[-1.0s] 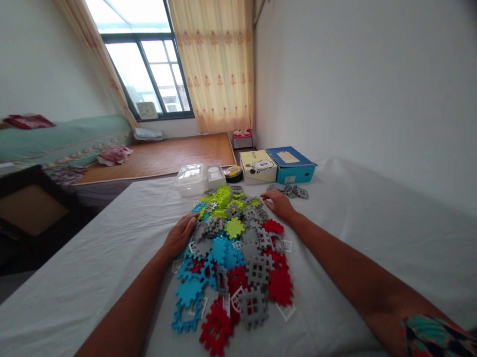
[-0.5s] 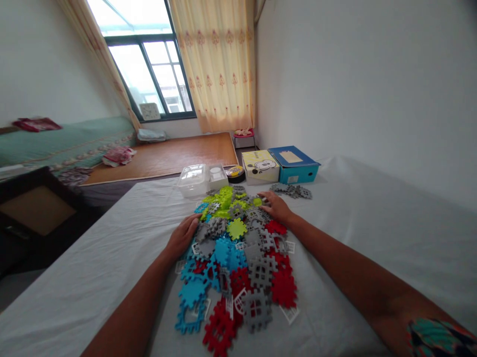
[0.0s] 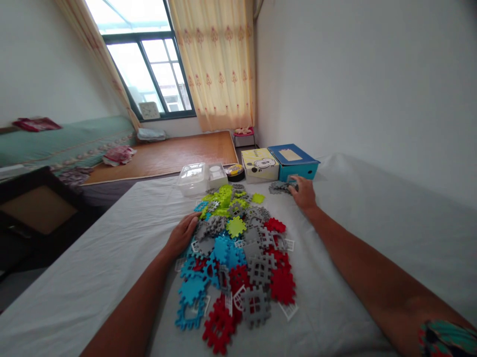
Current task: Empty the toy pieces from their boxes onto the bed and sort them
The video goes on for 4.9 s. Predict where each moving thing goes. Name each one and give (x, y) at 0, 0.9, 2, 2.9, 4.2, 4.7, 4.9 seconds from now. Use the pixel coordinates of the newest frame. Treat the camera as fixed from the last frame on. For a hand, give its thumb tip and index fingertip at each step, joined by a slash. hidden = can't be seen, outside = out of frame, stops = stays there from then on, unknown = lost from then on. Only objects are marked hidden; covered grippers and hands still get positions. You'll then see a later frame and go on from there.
lime green square tile: (259, 198) (259, 198) (259, 198) (263, 199) (287, 185) stops
red toothed tile: (274, 225) (274, 225) (274, 225) (274, 225) (274, 225) (274, 225) (291, 238)
right hand: (287, 185)/(287, 179) (275, 187)/(277, 186) (278, 196)/(268, 177) (265, 206)/(267, 205) (265, 215)/(263, 210) (268, 212)/(267, 209) (268, 221)/(268, 215)

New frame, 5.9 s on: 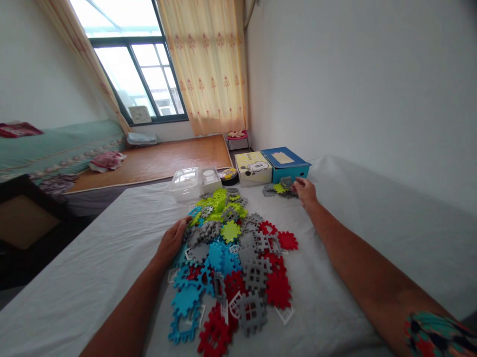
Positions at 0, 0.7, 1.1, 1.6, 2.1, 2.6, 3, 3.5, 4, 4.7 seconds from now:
lime green square tile: (279, 188) (279, 188) (278, 189) (299, 173) (323, 189) (323, 189) (323, 189) (323, 189) (323, 189) hidden
lime green toothed tile: (230, 232) (230, 232) (230, 232) (230, 232) (230, 232) (230, 235) (242, 209) (260, 206) (265, 200) (319, 187)
right hand: (295, 181)/(295, 178) (260, 221)/(257, 214) (274, 195)/(273, 189) (301, 179)/(300, 177) (293, 185)/(293, 183) (232, 246)/(224, 227) (244, 218)/(240, 206) (262, 210)/(258, 202) (265, 205)/(264, 193) (312, 188)/(311, 183)

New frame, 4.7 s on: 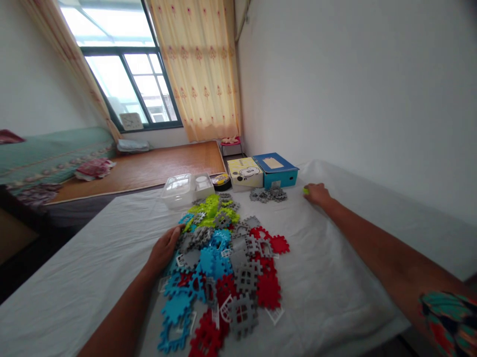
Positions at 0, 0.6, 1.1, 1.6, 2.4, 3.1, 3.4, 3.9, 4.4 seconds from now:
lime green window tile: hidden (235, 215) (253, 214) (308, 192) hidden hidden hidden hidden hidden
lime green toy tile: hidden hidden hidden (257, 215) hidden (311, 192) (311, 192) hidden hidden
lime green toothed tile: hidden hidden (237, 217) (237, 217) (237, 217) (238, 218) (266, 197) (305, 192) (305, 192)
solid gray toothed tile: (251, 221) (251, 221) (251, 221) (251, 221) (251, 221) (251, 221) (251, 221) (251, 221) (264, 212)
right hand: (301, 191)/(299, 186) (244, 219)/(235, 215) (256, 215)/(257, 213) (297, 185)/(298, 181) unknown

